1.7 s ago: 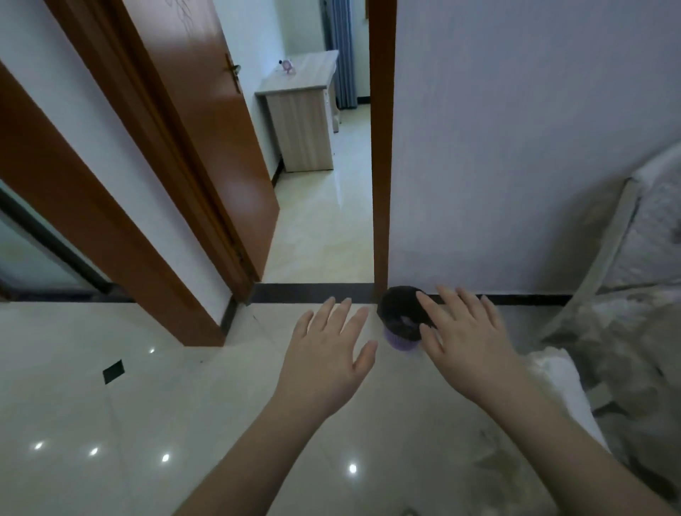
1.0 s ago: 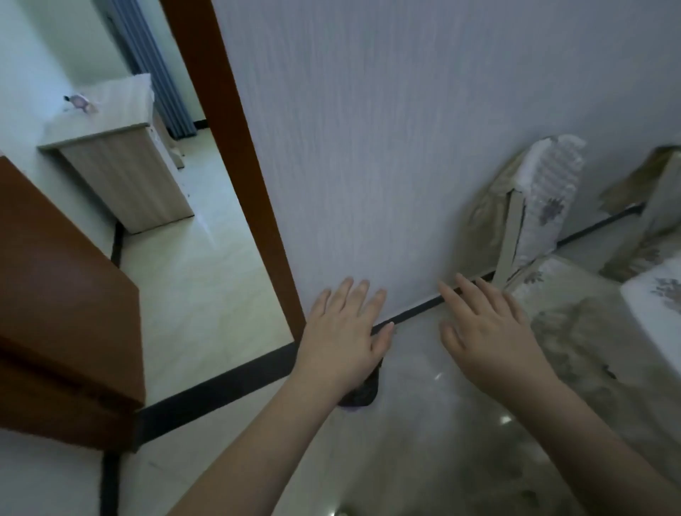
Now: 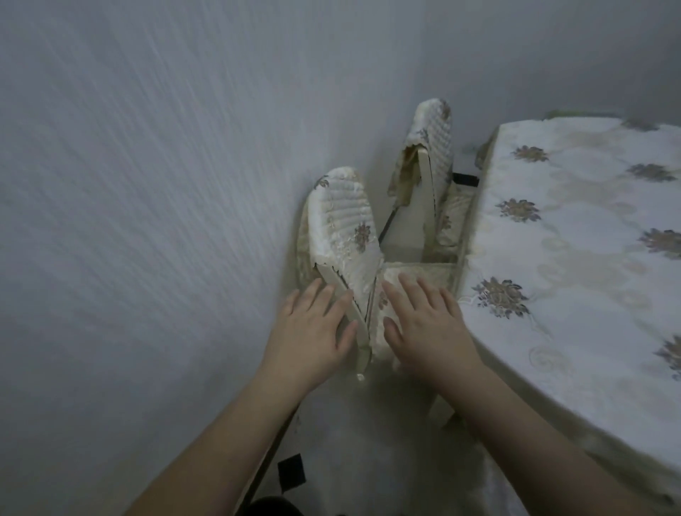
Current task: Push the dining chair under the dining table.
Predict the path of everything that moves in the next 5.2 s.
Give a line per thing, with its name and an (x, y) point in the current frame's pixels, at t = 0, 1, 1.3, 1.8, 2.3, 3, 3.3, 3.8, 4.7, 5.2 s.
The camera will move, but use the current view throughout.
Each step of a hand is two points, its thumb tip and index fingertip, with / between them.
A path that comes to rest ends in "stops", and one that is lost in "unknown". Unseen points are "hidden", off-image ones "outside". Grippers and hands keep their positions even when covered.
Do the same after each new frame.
dining chair with quilted cream floral cover: (360, 266) (360, 266) (360, 266) (363, 263) (372, 268) (398, 257) (398, 257) (402, 258) (410, 253) (409, 252)
left hand: (353, 320)/(346, 292) (328, 195)/(327, 175) (328, 190)/(326, 172) (337, 191)/(328, 172) (343, 184)/(347, 171) (378, 171)/(383, 161) (380, 170)/(383, 162) (382, 175)/(389, 163) (393, 174)/(397, 164) (396, 170)/(397, 163)
right hand: (386, 316)/(387, 279) (338, 206)/(342, 187) (338, 207)/(341, 191) (303, 220)/(327, 204) (311, 226)/(334, 200) (339, 217)/(367, 198) (342, 223)/(368, 204) (350, 230)/(374, 209) (360, 234)/(386, 212) (359, 227)/(385, 217)

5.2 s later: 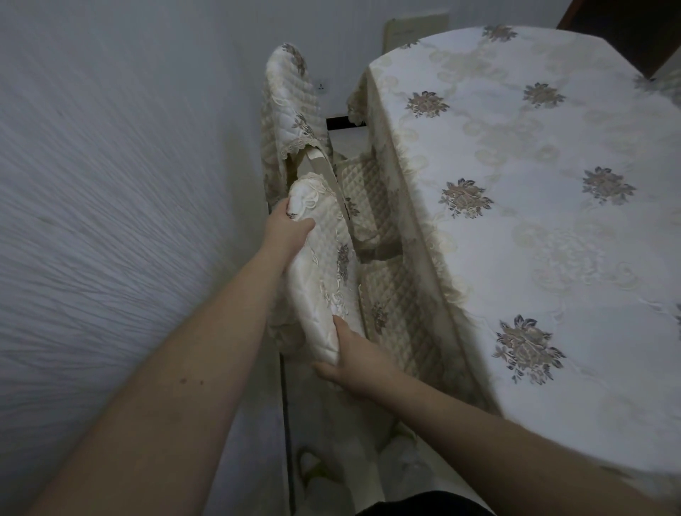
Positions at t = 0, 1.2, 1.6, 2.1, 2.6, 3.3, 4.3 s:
left hand: (311, 219)/(303, 202) (338, 353)/(310, 357) (456, 402)/(439, 363) outside/(620, 431) outside outside outside
right hand: (313, 362)/(336, 309) (416, 377)/(420, 351) (600, 456)/(597, 406) outside outside outside outside

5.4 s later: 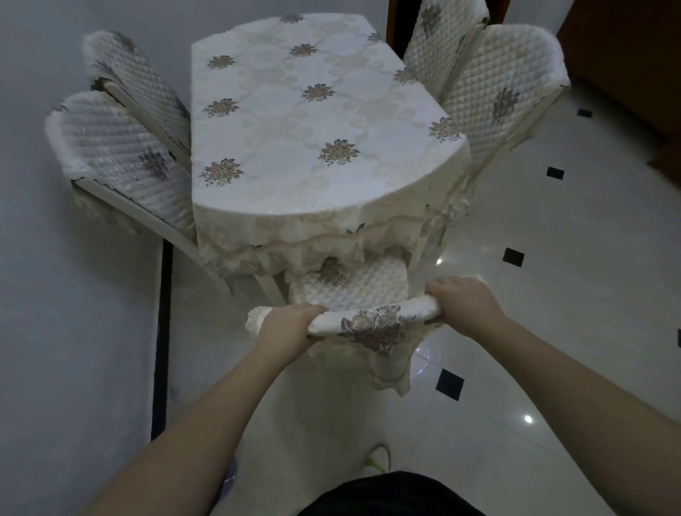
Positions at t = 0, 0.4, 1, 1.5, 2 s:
left hand: (326, 331)/(328, 314) (327, 336)/(327, 321) (318, 324)/(316, 314) (323, 319)/(315, 309) (327, 334)/(312, 301)
right hand: (425, 319)/(431, 296) (435, 309)/(429, 298) (429, 291)/(425, 286) (419, 291)/(417, 276) (430, 304)/(428, 271)

